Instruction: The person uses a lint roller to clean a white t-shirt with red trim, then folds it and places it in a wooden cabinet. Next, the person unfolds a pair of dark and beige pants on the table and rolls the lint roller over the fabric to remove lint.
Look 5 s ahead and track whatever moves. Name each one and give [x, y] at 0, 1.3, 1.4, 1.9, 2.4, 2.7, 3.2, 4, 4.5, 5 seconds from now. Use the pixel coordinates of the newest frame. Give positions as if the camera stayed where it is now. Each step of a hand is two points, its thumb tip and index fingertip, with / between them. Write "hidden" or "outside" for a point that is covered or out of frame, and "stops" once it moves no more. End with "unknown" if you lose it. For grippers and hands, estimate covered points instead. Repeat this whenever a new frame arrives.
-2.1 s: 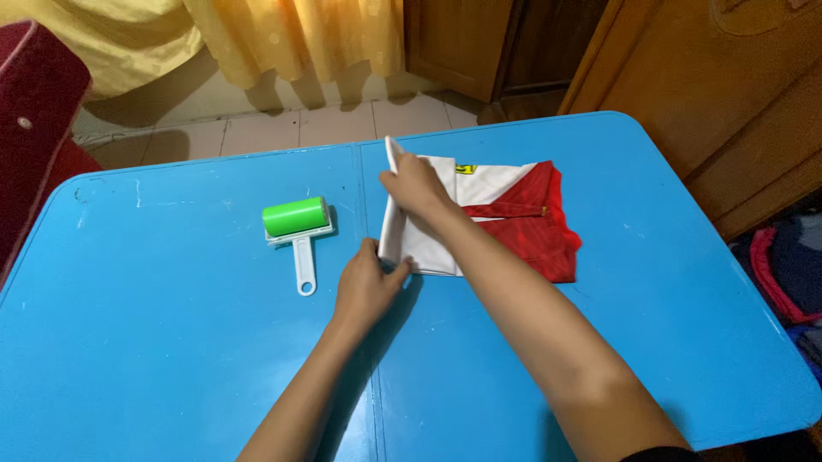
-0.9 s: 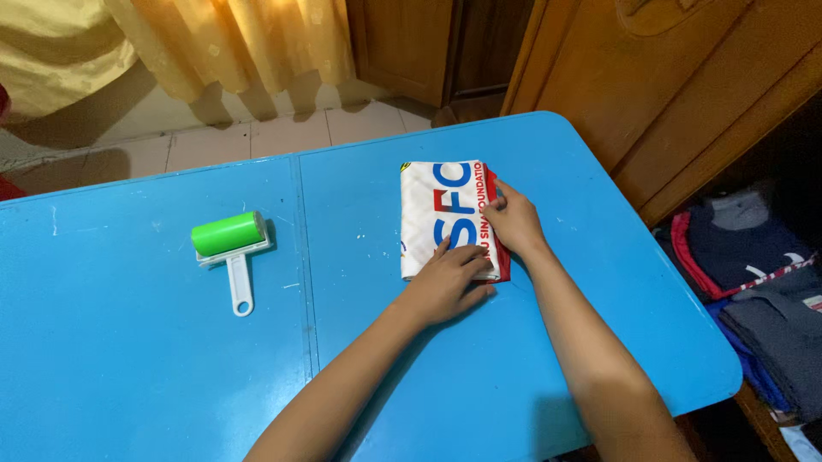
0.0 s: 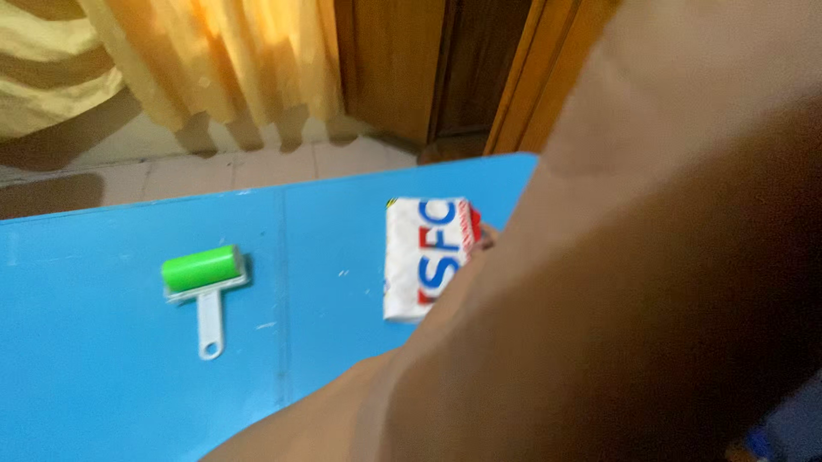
green lint roller with white handle: [205, 285] [205, 285] [205, 285] [204, 285] [287, 267] [327, 258] [328, 249] [363, 280] [378, 235] [379, 260]
left hand: [594, 163]/[549, 70] [528, 279]/[490, 180] [407, 307]/[351, 219] [231, 315]/[179, 314] [290, 311]/[281, 285] [335, 282]/[335, 275] [338, 276]/[340, 274] [370, 307]/[371, 308] [391, 262]/[392, 261] [388, 289]/[389, 291]
right hand: [475, 227]/[485, 201] [470, 244]/[482, 220] [463, 256]/[479, 229] [405, 274]/[423, 242] [386, 293]/[399, 255] [387, 295]/[400, 259] [388, 297]/[400, 260] [419, 284]/[425, 255] [431, 281]/[438, 254] [430, 281]/[438, 254]

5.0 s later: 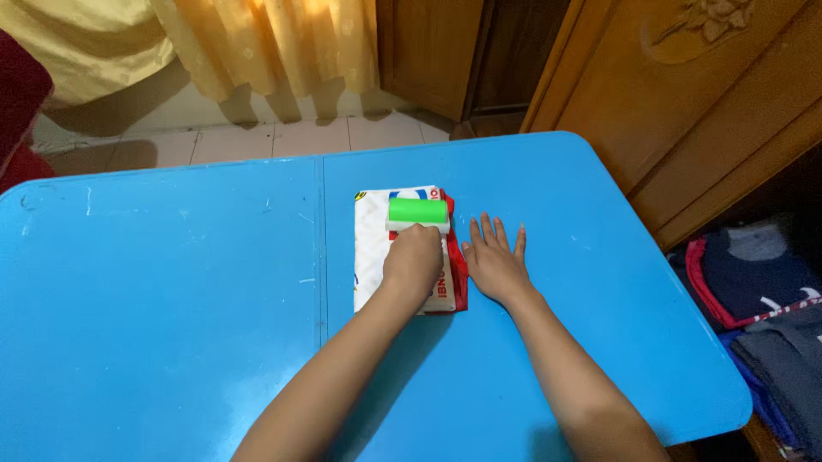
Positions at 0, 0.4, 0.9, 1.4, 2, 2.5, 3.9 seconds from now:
green lint roller with white handle: [419, 222] [417, 230] [367, 299] [374, 279] [371, 312] [394, 291] [429, 282]
left hand: [426, 250]/[427, 252] [423, 260]/[424, 258] [369, 335]/[368, 339] [381, 310]/[380, 305] [379, 353]/[381, 353] [401, 335]/[397, 334] [436, 320]/[432, 314]
right hand: [467, 245]/[474, 220] [468, 246]/[476, 221] [428, 268]/[450, 222] [428, 273]/[451, 229] [429, 275]/[450, 231] [464, 241]/[467, 218] [469, 241]/[479, 219]

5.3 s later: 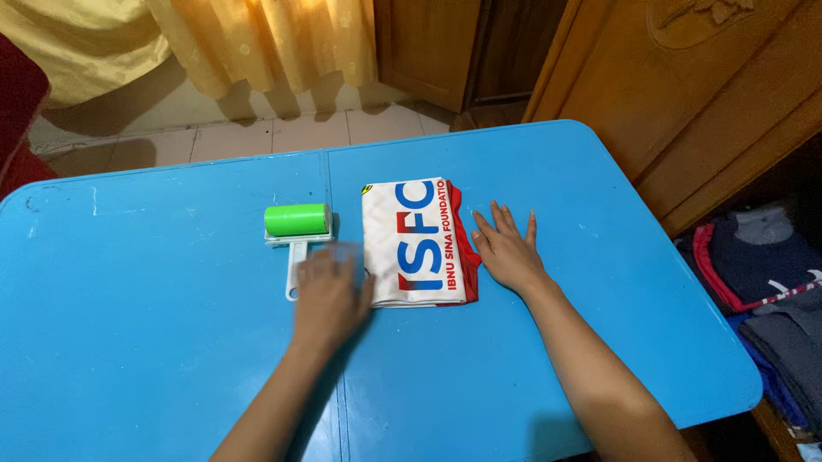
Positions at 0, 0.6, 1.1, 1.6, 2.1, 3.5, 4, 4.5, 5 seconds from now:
white t-shirt with red trim: [417, 243] [415, 245] [427, 262] [442, 243] [443, 228] stops
green lint roller with white handle: [298, 235] [298, 235] [298, 235] [298, 235] [298, 235] [378, 263] [384, 242] [389, 211] [393, 190]
left hand: [374, 279]/[354, 245] [453, 292]/[443, 283] [370, 226]/[389, 222] [372, 196]/[367, 183] [426, 250]/[416, 221] [375, 303]/[372, 283] [381, 269]/[379, 265] [390, 236]/[386, 231] [393, 215]/[390, 207]
right hand: [476, 233]/[475, 212] [486, 238]/[475, 194] [513, 239]/[490, 227] [483, 194]/[485, 176] [448, 247]/[454, 215] [444, 254]/[445, 224] stops

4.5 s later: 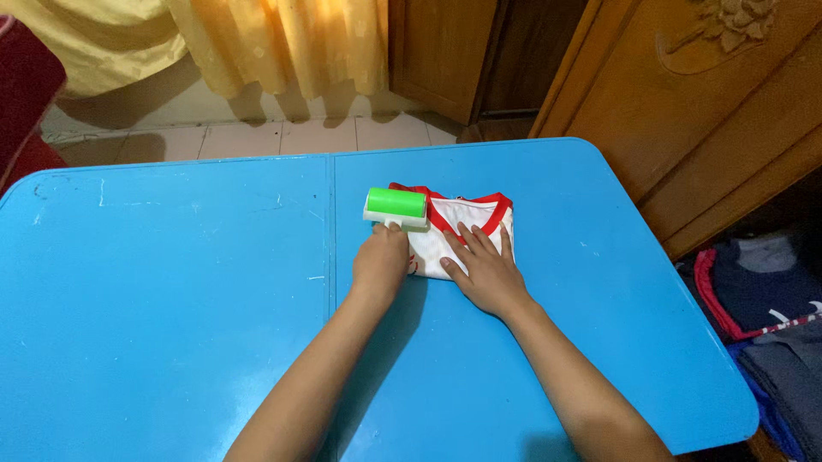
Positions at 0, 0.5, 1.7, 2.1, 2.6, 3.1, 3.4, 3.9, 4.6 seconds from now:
green lint roller with white handle: [394, 216] [400, 195] [396, 230] [393, 246] [388, 266] [388, 270] [407, 277] [428, 247] [434, 214]
left hand: [394, 241]/[390, 236] [397, 220]/[395, 213] [408, 263]/[400, 260] [393, 275]/[396, 278] [385, 297]/[388, 302] [384, 300]/[386, 304] [399, 309]/[395, 301] [424, 275]/[421, 273] [431, 240]/[429, 238]
right hand: [445, 263]/[448, 232] [445, 262]/[449, 231] [445, 264]/[447, 231] [446, 264]/[449, 231] [446, 264]/[449, 231] [445, 265]/[448, 232] [464, 251]/[461, 226] [472, 250]/[471, 229] [473, 251]/[473, 229]

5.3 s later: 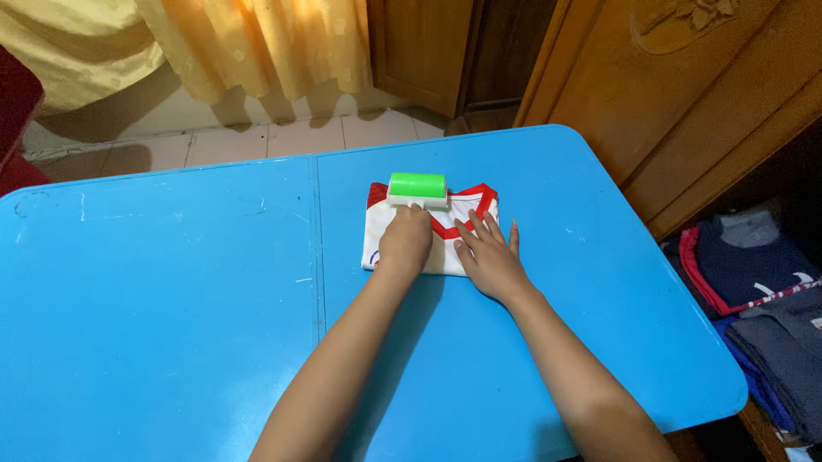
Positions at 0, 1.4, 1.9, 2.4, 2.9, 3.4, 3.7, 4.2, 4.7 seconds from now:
green lint roller with white handle: [417, 198] [410, 259] [410, 266] [432, 265] [451, 243] [454, 223] [453, 196] [453, 198] [455, 221]
left hand: [417, 223]/[416, 220] [403, 288]/[400, 286] [405, 298]/[400, 294] [420, 303]/[418, 294] [451, 277]/[444, 271] [453, 252]/[450, 252] [454, 220]/[447, 212] [454, 219]/[447, 213] [452, 248]/[448, 242]
right hand: [459, 243]/[458, 223] [459, 242]/[458, 220] [459, 242]/[457, 221] [501, 226]/[504, 204] [499, 231]/[498, 208] [490, 228]/[498, 209] stops

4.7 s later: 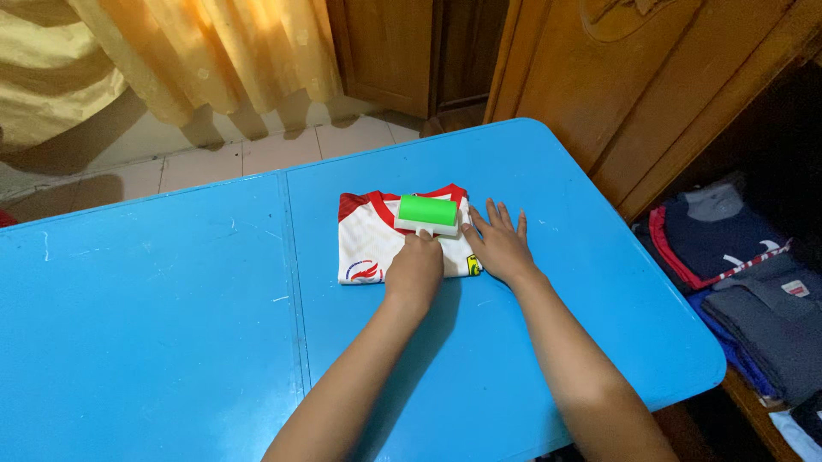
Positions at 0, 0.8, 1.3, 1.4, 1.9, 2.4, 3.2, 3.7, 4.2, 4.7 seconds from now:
green lint roller with white handle: [426, 223] [423, 273] [449, 276] [453, 274] [455, 247] [461, 212] [460, 219] [458, 241] [457, 262] [458, 260]
left hand: [426, 250]/[422, 244] [426, 308]/[416, 303] [448, 312]/[440, 303] [455, 310]/[446, 305] [456, 279]/[456, 280] [463, 242]/[461, 240] [473, 257]/[465, 247] [475, 270]/[466, 273] [463, 305]/[461, 301] [463, 299]/[464, 299]
right hand: [466, 229]/[471, 209] [465, 228]/[471, 208] [492, 211]/[493, 200] [497, 212]/[502, 198] stops

